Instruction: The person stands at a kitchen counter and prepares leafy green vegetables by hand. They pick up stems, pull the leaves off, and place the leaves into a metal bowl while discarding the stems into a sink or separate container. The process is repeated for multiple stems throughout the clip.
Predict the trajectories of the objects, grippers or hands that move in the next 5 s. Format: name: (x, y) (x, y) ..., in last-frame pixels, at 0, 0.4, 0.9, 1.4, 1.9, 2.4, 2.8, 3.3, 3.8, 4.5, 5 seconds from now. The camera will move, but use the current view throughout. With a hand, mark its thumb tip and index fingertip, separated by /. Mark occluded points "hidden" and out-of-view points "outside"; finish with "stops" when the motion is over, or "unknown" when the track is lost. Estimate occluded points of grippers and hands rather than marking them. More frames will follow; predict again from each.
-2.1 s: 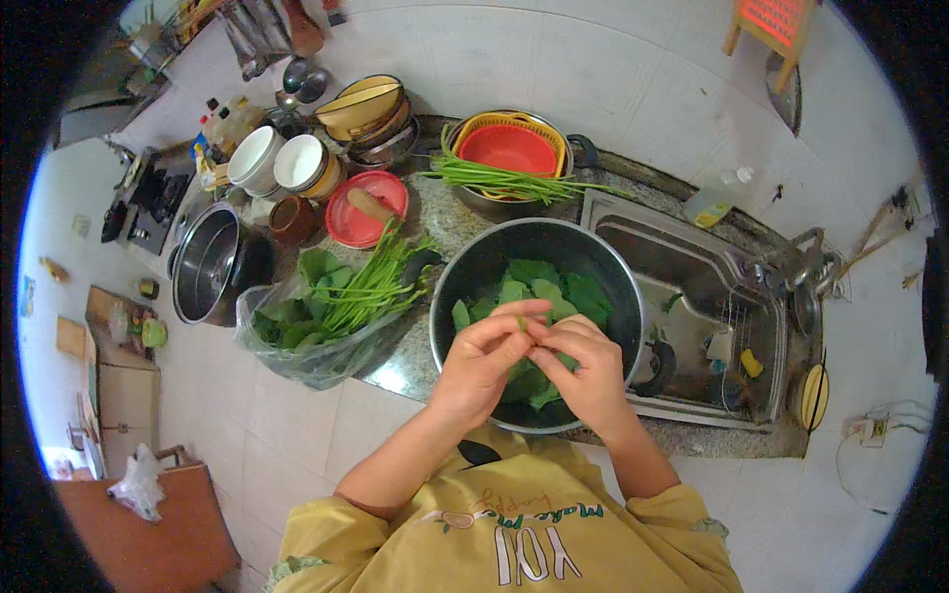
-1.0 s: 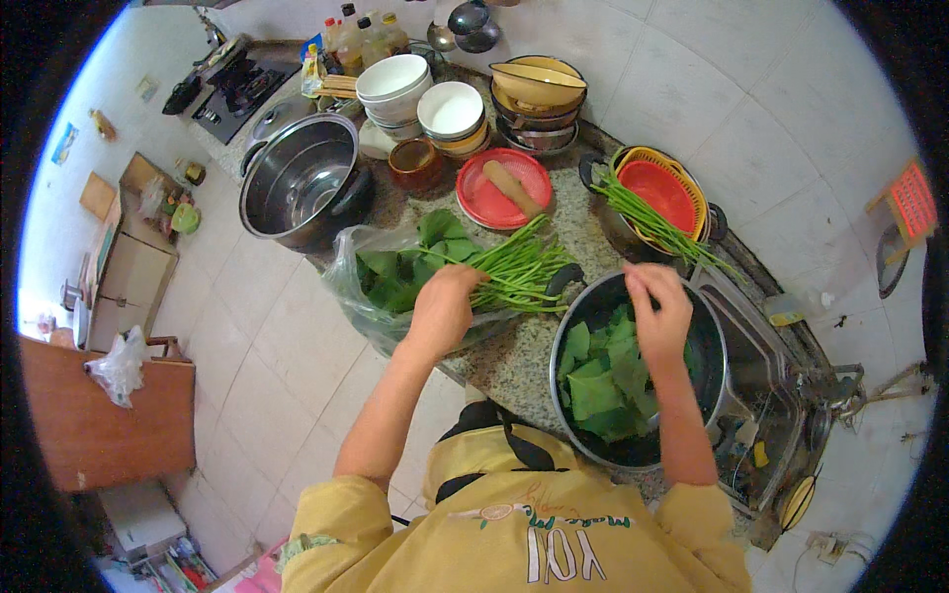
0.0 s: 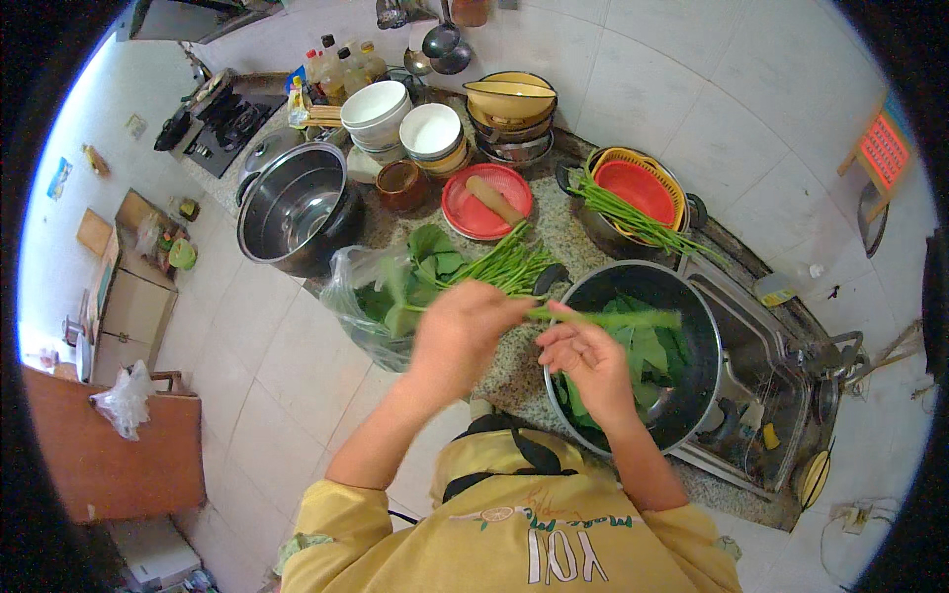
long green stem with leaf: (537, 313) (642, 333) (667, 342) (680, 372) (679, 367) (678, 381) (669, 377) (669, 381) (670, 385) (669, 373) (690, 363)
left hand: (491, 328)/(523, 301) (549, 358)/(561, 327) (566, 354)/(584, 338) (590, 371)/(607, 321) (567, 404)/(617, 332) (544, 339)/(592, 323) (582, 363)/(599, 322) (550, 328)/(592, 309) (602, 416)/(641, 385) (600, 386)/(618, 376) (632, 389)/(624, 384)
right hand: (555, 347)/(549, 312) (734, 326)/(717, 315) (764, 357)/(750, 344) (781, 396)/(767, 382) (787, 378)/(777, 366) (757, 356)/(749, 350) (744, 351)/(737, 347) (747, 349)/(741, 346) (746, 354)/(740, 349) (728, 344)/(709, 326) (639, 408)/(672, 353)

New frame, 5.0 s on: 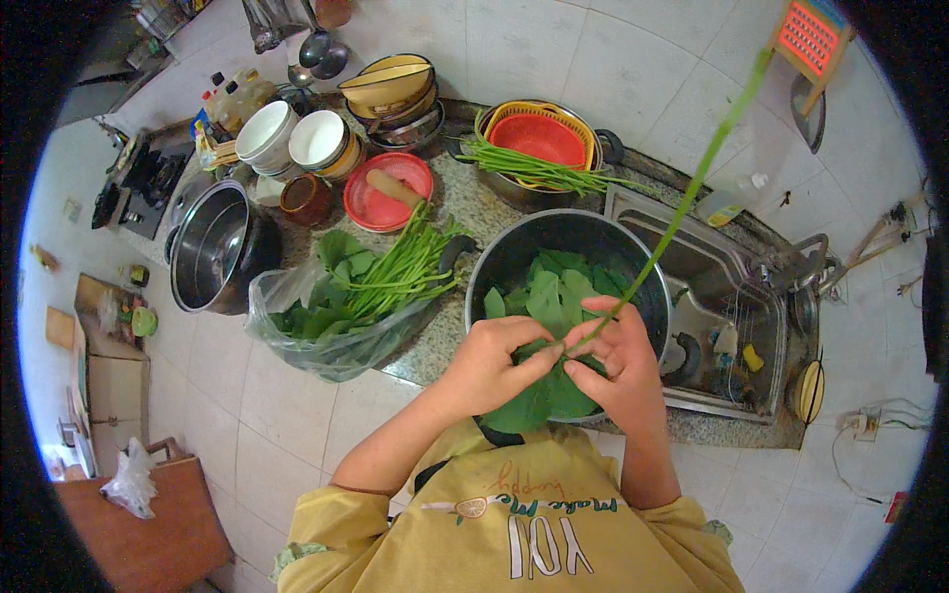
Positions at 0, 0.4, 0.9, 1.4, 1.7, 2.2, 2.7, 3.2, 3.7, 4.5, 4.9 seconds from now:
long green stem with leaf: (615, 308) (616, 317) (630, 326) (645, 322) (637, 328) (651, 324) (654, 325) (655, 321) (648, 324) (595, 315) (591, 322)
left hand: (554, 351)/(547, 346) (566, 344)/(558, 355) (531, 363)/(543, 342) (543, 343)/(548, 340) (510, 347)/(509, 350) (585, 359)/(582, 322) (566, 344)/(571, 332) (543, 323)/(552, 322) (529, 302)/(536, 281) (489, 328)/(512, 314) (492, 330)/(509, 315)
right hand: (567, 369)/(591, 302) (572, 367)/(596, 306) (614, 342)/(650, 302) (634, 332)/(666, 299) (610, 344)/(647, 309) (594, 349)/(629, 315) (700, 317)/(685, 307) (697, 318)/(695, 303) (636, 324)/(634, 316) (661, 312)/(671, 293) (653, 321)/(659, 304)

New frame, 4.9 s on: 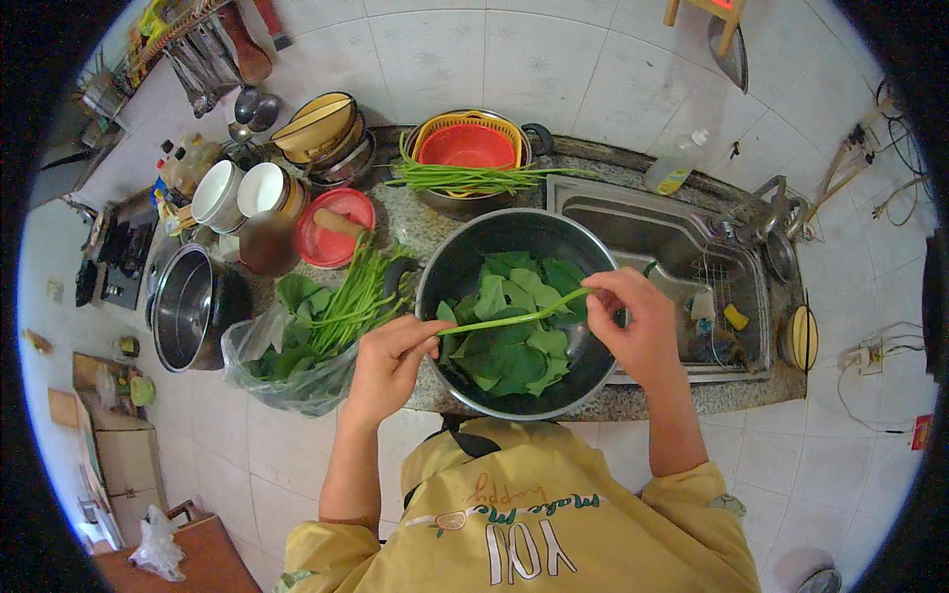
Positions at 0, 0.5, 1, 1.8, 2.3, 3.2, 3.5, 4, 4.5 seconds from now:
long green stem with leaf: (526, 317) (518, 321) (526, 325) (561, 315) (451, 318) (478, 172) hidden hidden hidden
pair of leafy green stems: hidden hidden hidden hidden hidden hidden hidden (321, 310) (350, 311)
left hand: (434, 342)/(446, 325) (482, 334)/(487, 317) (487, 337)/(490, 324) (423, 293)/(432, 286) (394, 280)/(397, 270) (349, 379)/(360, 371) (340, 344)/(342, 335) (319, 316)/(320, 307) (345, 334)/(352, 322)
right hand: (592, 303)/(593, 285) (560, 326)/(560, 314) (572, 320)/(574, 317) (604, 311)/(601, 308) (659, 301)/(665, 282) (476, 170)/(471, 162) (460, 203)/(459, 196) (501, 295)/(496, 286) (391, 286)/(382, 269)

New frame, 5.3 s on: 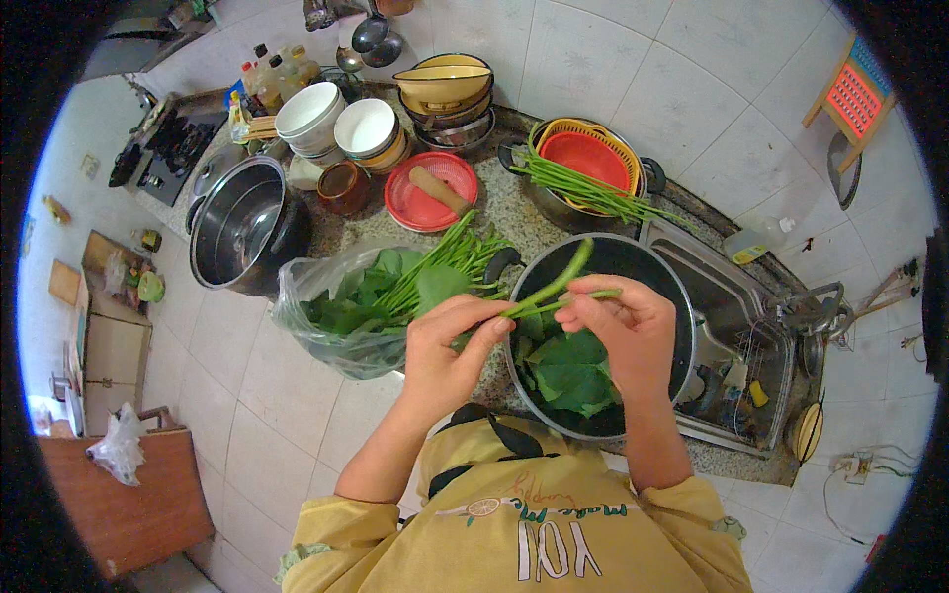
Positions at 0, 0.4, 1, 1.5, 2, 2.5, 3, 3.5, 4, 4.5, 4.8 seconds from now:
pair of leafy green stems: (516, 308) (503, 312) (524, 330) (522, 325) (531, 332) (550, 351) (559, 352) (545, 347) (623, 376) (645, 339) (625, 316)
left hand: (500, 322)/(505, 309) (484, 322)/(489, 309) (509, 334)/(520, 329) (499, 332)/(518, 315) (512, 349)/(539, 326) (534, 357)/(559, 342) (544, 366)/(568, 354) (554, 368)/(587, 350) (627, 373)/(629, 339) (575, 336)/(578, 331) (612, 355)/(590, 302)
right hand: (574, 303)/(569, 289) (586, 329)/(581, 312) (596, 345)/(590, 342) (643, 319)/(632, 301) (628, 337)/(627, 320) (646, 384)/(635, 379) (751, 365)/(752, 352) (740, 368)/(753, 356) (639, 376)/(638, 351) (728, 342)/(709, 329) (702, 337)/(684, 324)

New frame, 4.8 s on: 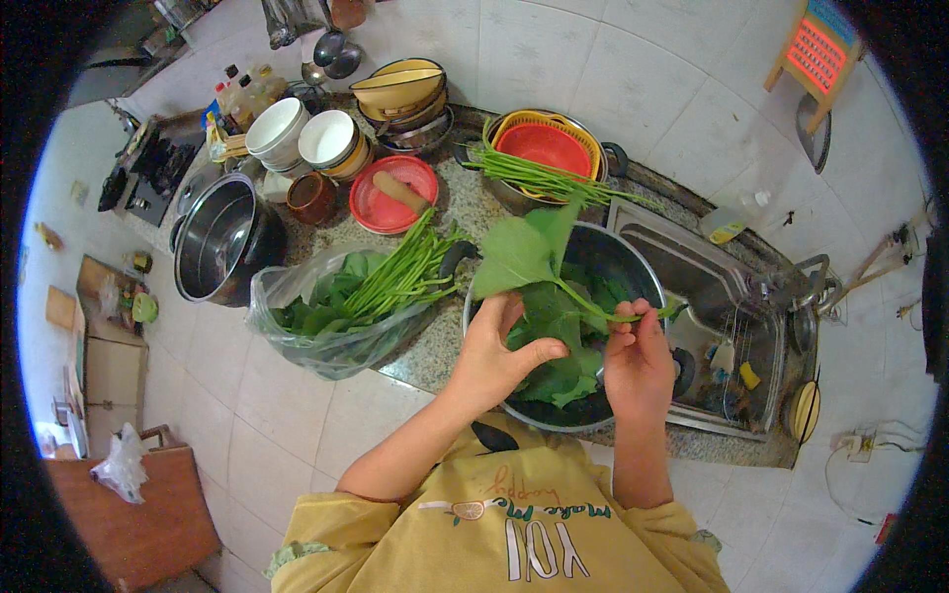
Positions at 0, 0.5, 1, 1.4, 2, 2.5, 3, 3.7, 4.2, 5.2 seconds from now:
pair of leafy green stems: (575, 299) (566, 299) (570, 303) (587, 362) (581, 318) (600, 345) (595, 346) (624, 343) (647, 358) (765, 385)
left hand: (560, 339)/(536, 287) (581, 353)/(570, 290) (567, 344)/(571, 317) (516, 321)/(554, 296) (569, 366)/(541, 308) (582, 394)/(578, 344) (580, 388)/(540, 302) (575, 369)/(562, 298) (597, 359)/(595, 314) (729, 331)/(735, 356)
right hand: (662, 317)/(642, 304) (637, 306)/(619, 299) (659, 308)/(641, 302) (664, 301)/(653, 311) (649, 291)/(641, 297) (638, 290)/(630, 305) (668, 300)/(661, 310) (726, 330)/(714, 342) (731, 372)/(724, 379) (792, 420)/(786, 423)

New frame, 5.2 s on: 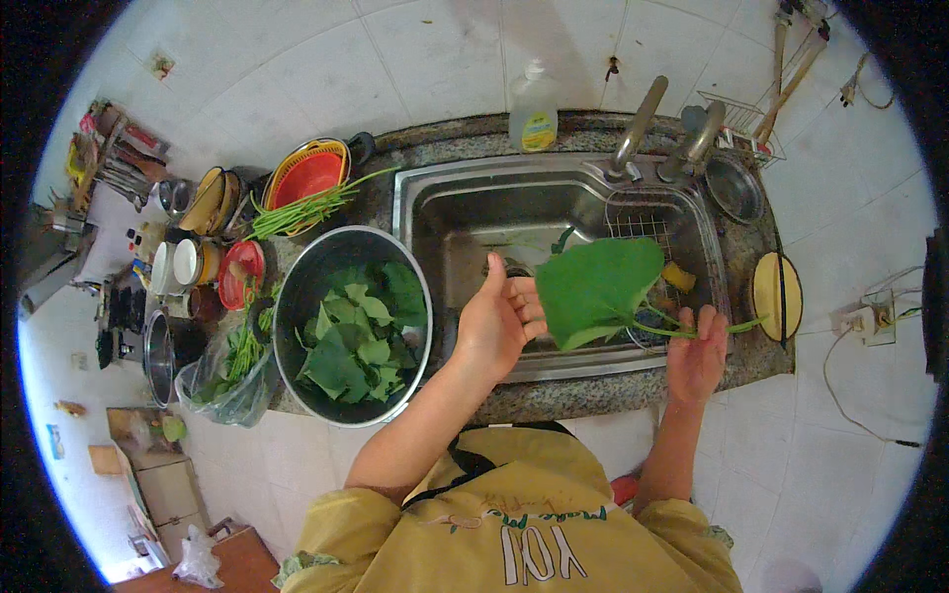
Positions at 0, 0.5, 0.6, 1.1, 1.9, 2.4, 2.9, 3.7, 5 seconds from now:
pair of leafy green stems: (620, 301) (596, 293) (590, 292) (565, 293) (585, 290) (591, 285) (593, 287) (596, 314) (579, 317)
left hand: (497, 260)/(535, 285) (577, 304)/(549, 251) (573, 303)/(543, 250) (528, 280)/(512, 236) (498, 258)/(503, 245) (507, 231)/(519, 221) (511, 259)/(520, 235) (563, 319)/(559, 300) (504, 263)/(502, 287)
right hand: (716, 330)/(708, 336) (644, 318)/(636, 309) (622, 318)/(613, 301) (577, 323)/(575, 308) (596, 314)/(599, 303) (599, 307)/(601, 300) (598, 305)/(603, 296) (579, 317)/(578, 302) (572, 319)/(572, 306)

